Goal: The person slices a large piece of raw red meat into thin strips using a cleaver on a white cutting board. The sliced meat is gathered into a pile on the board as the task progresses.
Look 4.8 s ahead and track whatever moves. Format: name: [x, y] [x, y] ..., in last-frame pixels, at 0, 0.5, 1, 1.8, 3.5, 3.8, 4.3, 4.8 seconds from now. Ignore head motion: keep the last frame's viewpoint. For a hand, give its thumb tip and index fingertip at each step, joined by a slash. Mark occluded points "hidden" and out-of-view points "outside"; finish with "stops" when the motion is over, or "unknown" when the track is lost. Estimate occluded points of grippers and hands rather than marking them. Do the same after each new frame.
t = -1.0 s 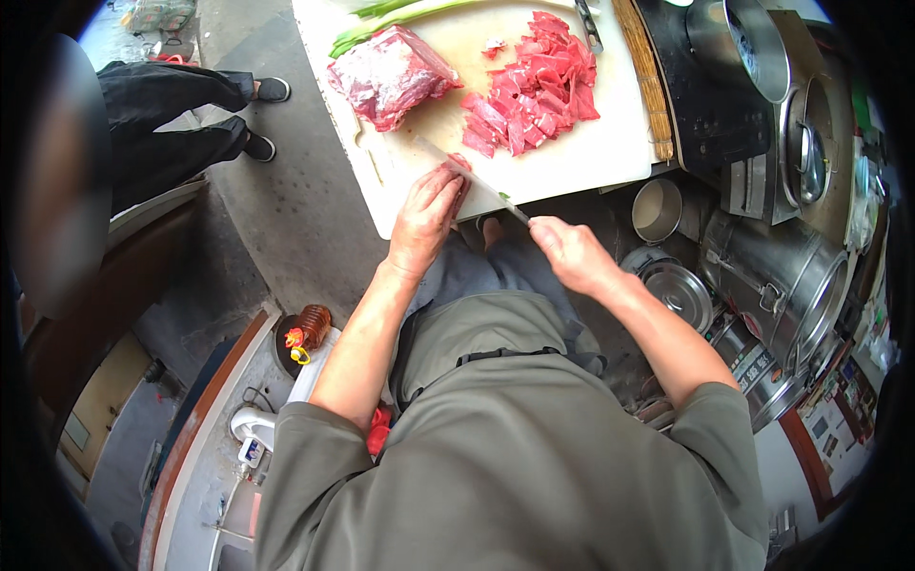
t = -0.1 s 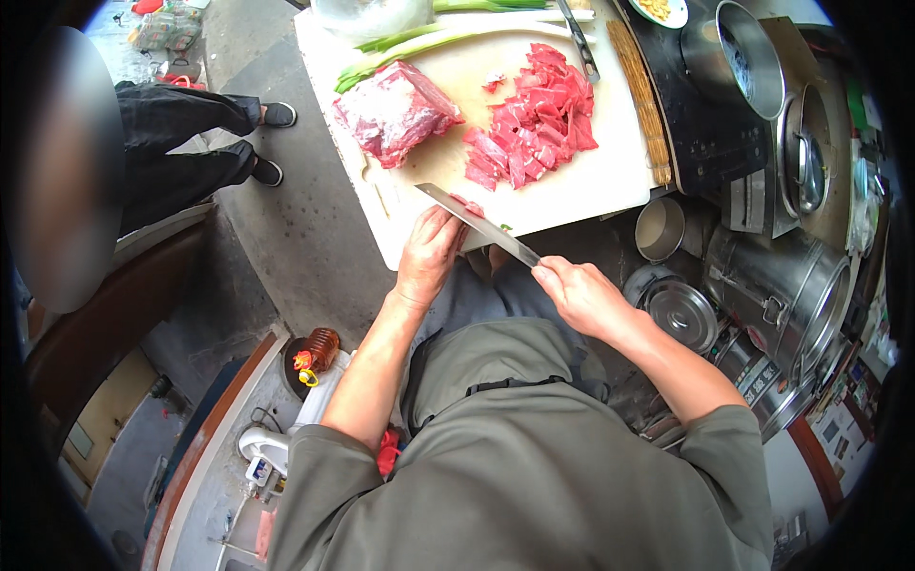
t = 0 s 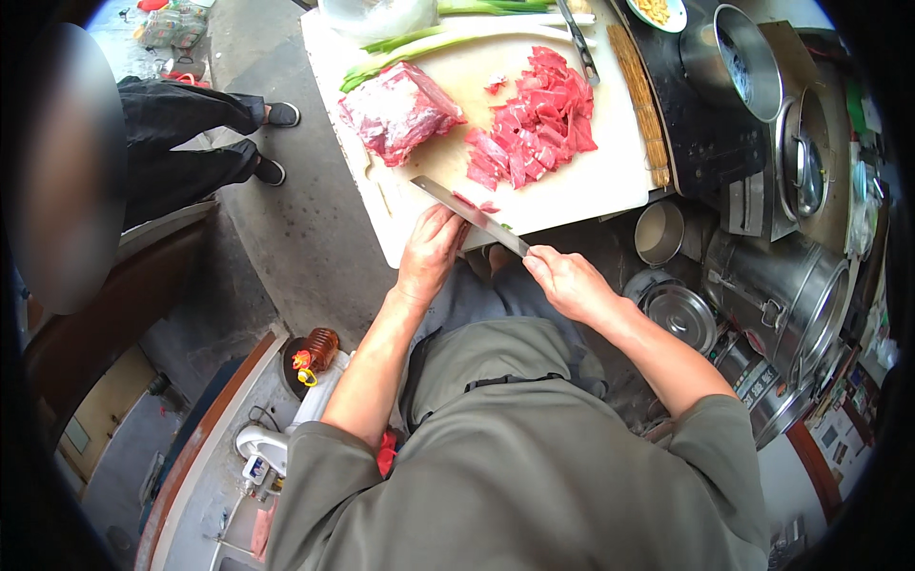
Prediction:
steel cleaver with wooden handle: [479, 220] [492, 236] [485, 228] [502, 243] [476, 215] [494, 244] [460, 217] [483, 207]
small piece of raw red meat: [460, 210] [459, 211] [459, 211] [457, 215] [458, 222] [456, 218] [457, 215] [437, 208]
left hand: [464, 230]/[468, 209] [458, 228]/[468, 211] [464, 231]/[467, 211] [463, 231]/[467, 212] [457, 231]/[459, 212] [454, 230]/[465, 211] [461, 234]/[460, 212] [430, 233]/[435, 210]
right hand: [530, 260]/[533, 260] [546, 276]/[549, 275] [536, 268]/[540, 265] [553, 281]/[558, 279] [520, 243]/[523, 246] [543, 275]/[547, 276] [510, 248]/[517, 250] [538, 245]/[537, 246]

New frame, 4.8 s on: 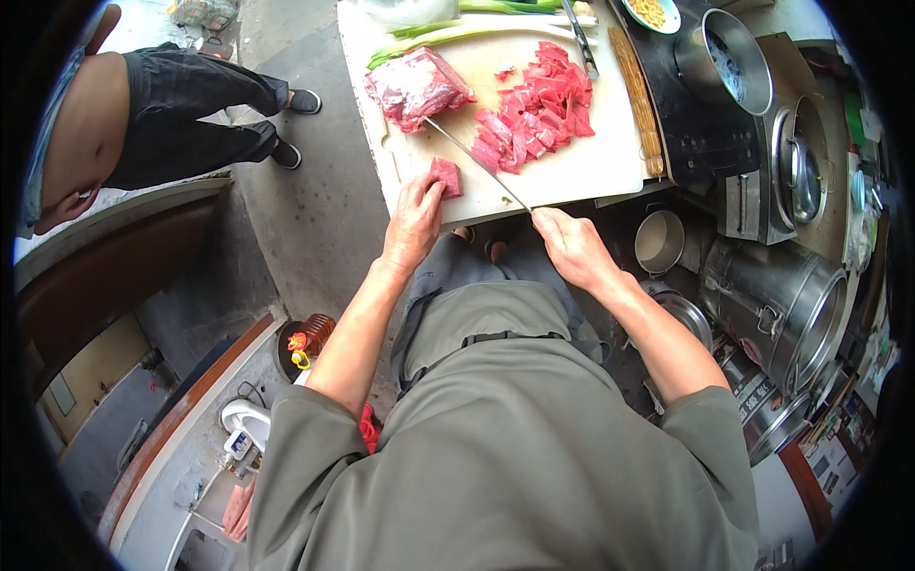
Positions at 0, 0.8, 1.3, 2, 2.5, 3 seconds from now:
steel cleaver with wooden handle: [486, 170] [601, 133] [599, 157] [592, 117] [588, 120] hidden
small piece of raw red meat: [445, 178] [453, 155] [460, 160] [460, 155] [451, 149] hidden
left hand: [435, 205]/[442, 183] [448, 176]/[446, 133] [445, 191]/[458, 170] [443, 187]/[465, 162] [459, 196]/[473, 186] [497, 388]/[502, 378]
right hand: [536, 215]/[535, 221] [607, 204]/[617, 190] [608, 215]/[604, 212] [552, 175]/[572, 152] [504, 340]/[519, 329] [439, 479]/[441, 470]

